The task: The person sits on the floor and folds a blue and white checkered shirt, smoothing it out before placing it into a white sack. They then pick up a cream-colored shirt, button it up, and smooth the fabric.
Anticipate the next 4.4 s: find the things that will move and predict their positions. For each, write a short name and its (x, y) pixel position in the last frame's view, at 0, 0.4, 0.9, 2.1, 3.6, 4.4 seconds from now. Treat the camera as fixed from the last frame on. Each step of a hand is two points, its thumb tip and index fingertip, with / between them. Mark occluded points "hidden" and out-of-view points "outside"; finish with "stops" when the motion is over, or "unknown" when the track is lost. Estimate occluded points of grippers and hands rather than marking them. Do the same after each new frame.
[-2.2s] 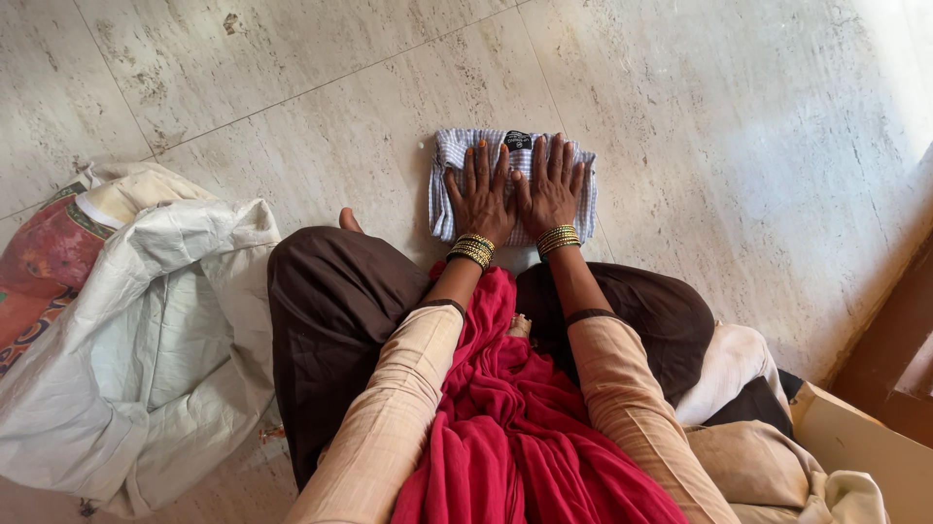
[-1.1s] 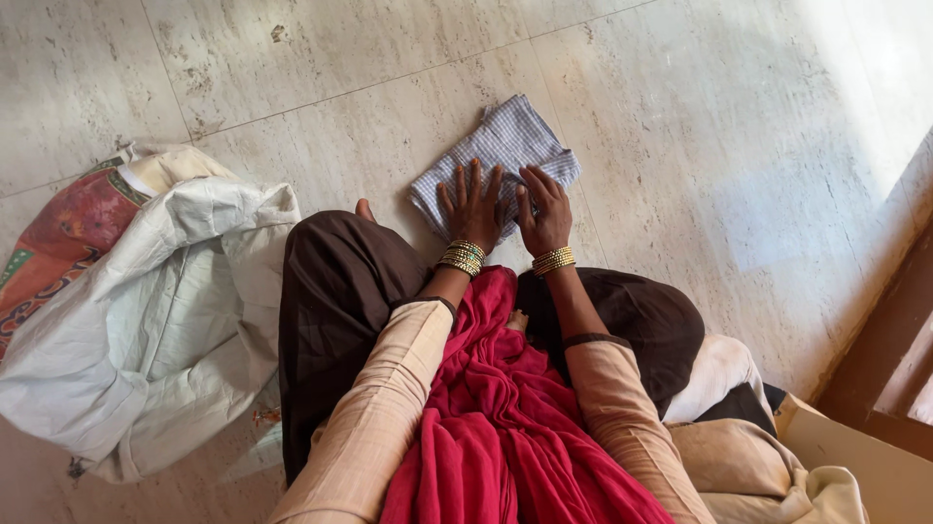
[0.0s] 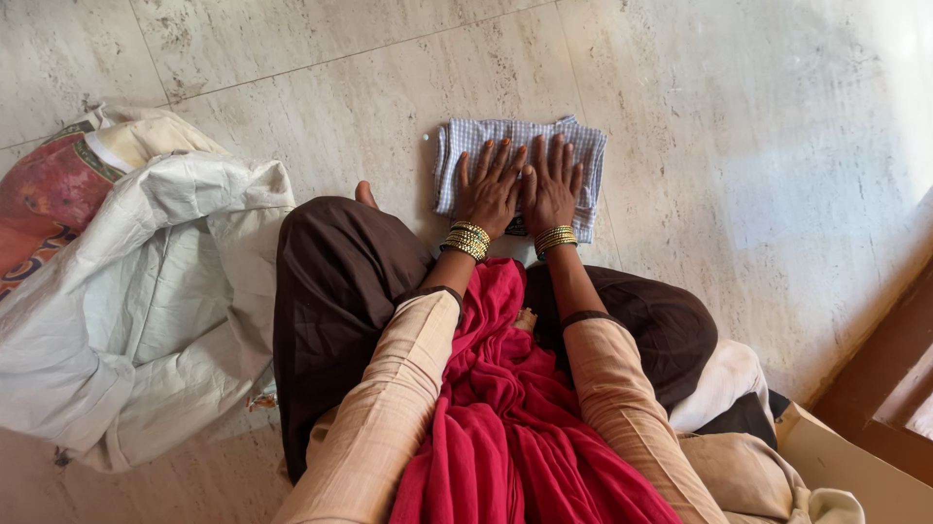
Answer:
blue and white checkered shirt: (520, 178) (516, 168) (524, 174) (543, 193) stops
left hand: (522, 180)/(524, 143) (488, 146)/(463, 114) (525, 172)/(514, 132) (512, 194)/(464, 137) (488, 157)/(465, 126) (512, 173)/(468, 136)
right hand: (527, 167)/(542, 136) (554, 152)/(581, 128) (532, 168)/(549, 135) (554, 208)/(583, 171) (574, 166)/(609, 151) (566, 170)/(616, 156)

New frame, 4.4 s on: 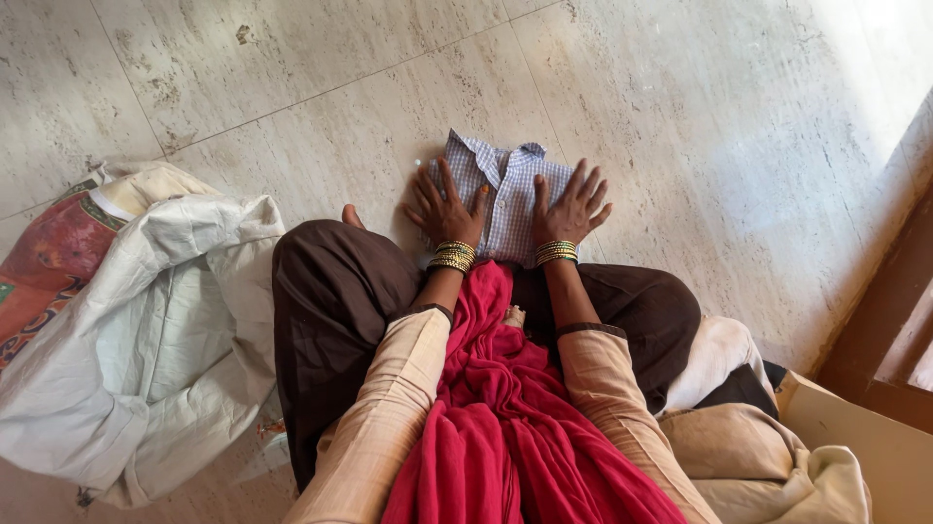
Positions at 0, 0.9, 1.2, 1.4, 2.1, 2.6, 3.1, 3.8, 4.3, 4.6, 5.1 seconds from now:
blue and white checkered shirt: (507, 201) (294, 291) (230, 347) (202, 344) (212, 329) (203, 333) (197, 328) (182, 331) stops
cream button-up shirt: (809, 486) (809, 486) (809, 486) (809, 486) (809, 486) (809, 486) (809, 486) (809, 486) (809, 486) (809, 486) (776, 486)
white sack with red print: (138, 335) (138, 335) (138, 335) (138, 335) (154, 333) (152, 331) (164, 312) (147, 332) stops
left hand: (485, 187)/(439, 158) (241, 329)/(216, 290) (172, 384)/(189, 361) (157, 396)/(136, 384) (151, 313)/(162, 305) (44, 327)/(68, 304) (269, 317)/(229, 275) (285, 326)/(248, 307) (585, 353)/(593, 304) (717, 448)/(732, 410) (706, 496)/(736, 441)
right hand: (535, 179)/(581, 160) (321, 295)/(327, 219) (200, 363)/(205, 283) (203, 347)/(169, 280) (237, 306)/(230, 276) (238, 315)/(202, 308) (275, 264)/(288, 232) (257, 402)/(227, 378) (567, 357)/(568, 339) (797, 419)/(867, 404) (766, 433)/(790, 417)

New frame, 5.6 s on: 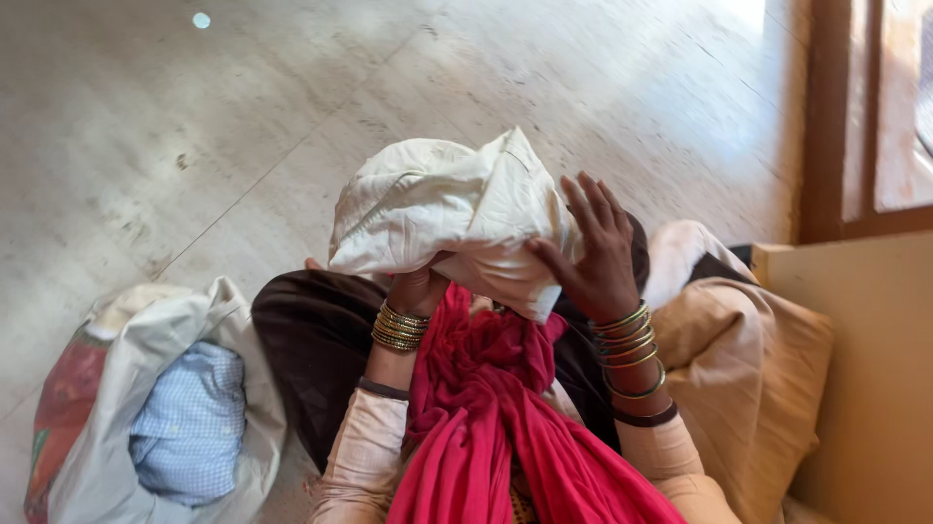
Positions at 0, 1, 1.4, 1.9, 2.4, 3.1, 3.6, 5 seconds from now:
cream button-up shirt: (452, 218) (471, 128) (436, 129) (435, 130) (469, 147) (474, 177) (449, 80) (380, 129)
left hand: (444, 245)/(444, 222) (414, 219)/(401, 213) (430, 230)/(415, 202) (448, 238)/(418, 189) (385, 213)/(387, 208) (390, 222)/(393, 229) (398, 227)/(411, 237) (377, 216)/(349, 201)
right hand: (530, 246)/(566, 179) (489, 158)/(530, 134) (425, 219)/(417, 216) (419, 193)/(451, 139) (591, 159)/(579, 156) (566, 165)/(555, 162) (420, 88)/(419, 70) (471, 207)/(446, 167)

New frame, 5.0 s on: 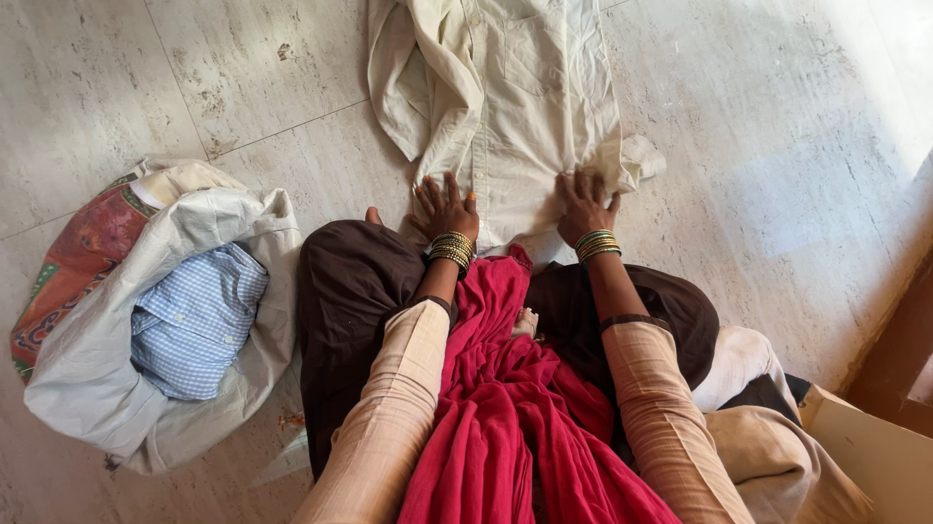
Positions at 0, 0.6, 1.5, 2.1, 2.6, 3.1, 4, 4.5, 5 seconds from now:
cream button-up shirt: (513, 109) (525, 126) (510, 114) (518, 113) (515, 117) (511, 123) (519, 126) stops
left hand: (471, 195)/(447, 169) (492, 209)/(491, 211) (506, 219)/(504, 218) (514, 223)/(511, 225) (485, 208)/(481, 208) (495, 202)/(488, 200) (495, 212)/(486, 202) (495, 208)/(491, 206) (501, 214)/(499, 209)
right hand: (568, 221)/(559, 171) (531, 225)/(527, 216) (510, 221)/(512, 219) (515, 219)/(516, 219) (535, 218)/(535, 211) (508, 217)/(506, 211) (506, 207)/(507, 205) stops

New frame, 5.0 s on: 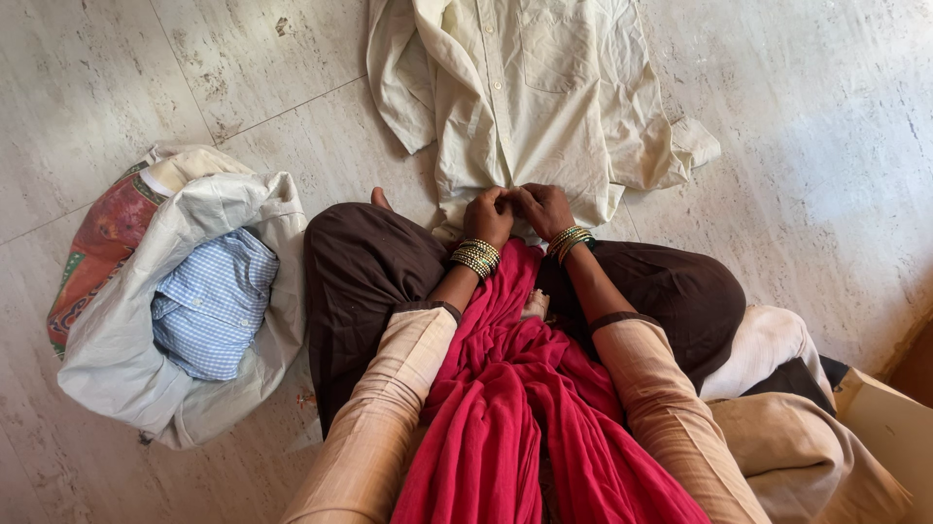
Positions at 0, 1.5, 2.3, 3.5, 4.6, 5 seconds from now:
cream button-up shirt: (529, 105) (514, 116) (522, 113) (523, 117) (520, 118) (482, 118)
left hand: (509, 199)/(508, 194) (499, 189)/(497, 186) (498, 192)/(493, 191) (508, 185)/(503, 186) (509, 130)/(498, 112) (396, 100)/(362, 86)
right hand: (519, 189)/(515, 194) (508, 190)/(511, 186) (508, 192)/(512, 188) (517, 186)/(516, 179) (503, 200)/(502, 196) (518, 192)/(519, 182)

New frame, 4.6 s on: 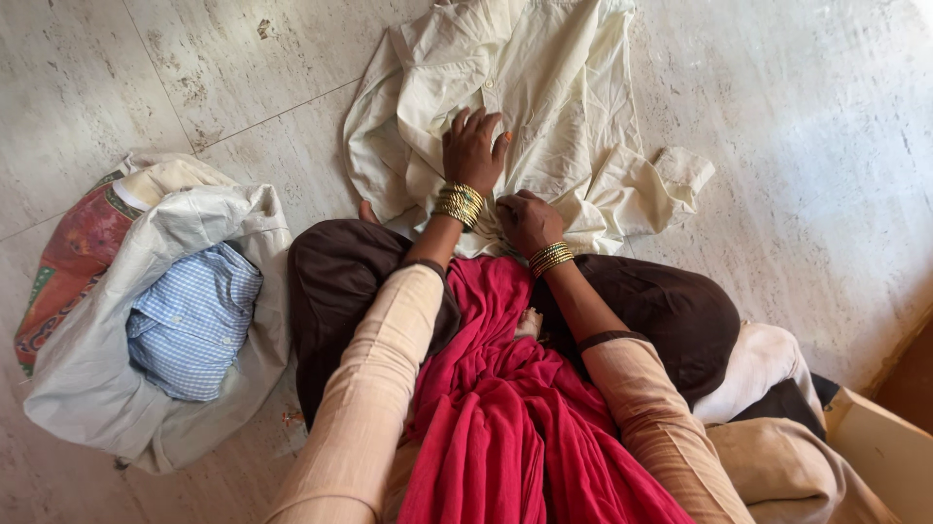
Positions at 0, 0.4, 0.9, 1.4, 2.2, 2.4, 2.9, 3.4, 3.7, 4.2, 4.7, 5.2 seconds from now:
cream button-up shirt: (518, 124) (478, 123) (471, 119) (469, 121) (470, 117) (475, 111) (479, 129) (472, 130) (473, 131) (476, 133) (476, 131) (469, 130)
left hand: (506, 136)/(495, 116) (390, 102)/(355, 87) (470, 177)/(435, 128) (402, 73)/(395, 74) (475, 219)/(470, 196) (483, 232)/(479, 217) (470, 191)/(468, 189) (481, 168)/(467, 174) (476, 174)/(474, 174) (479, 179)/(474, 178) (478, 182)/(477, 180) (464, 143)/(460, 135)
right hand: (500, 208)/(499, 204) (515, 199)/(516, 189) (550, 185)/(564, 172) (555, 135)/(569, 128) (488, 187)/(494, 175) (489, 173)/(496, 154) (513, 208)/(517, 204) (495, 184)/(500, 186) (482, 181)/(482, 176) (483, 182)/(487, 183) (484, 183)/(483, 178) (486, 185)/(495, 186)

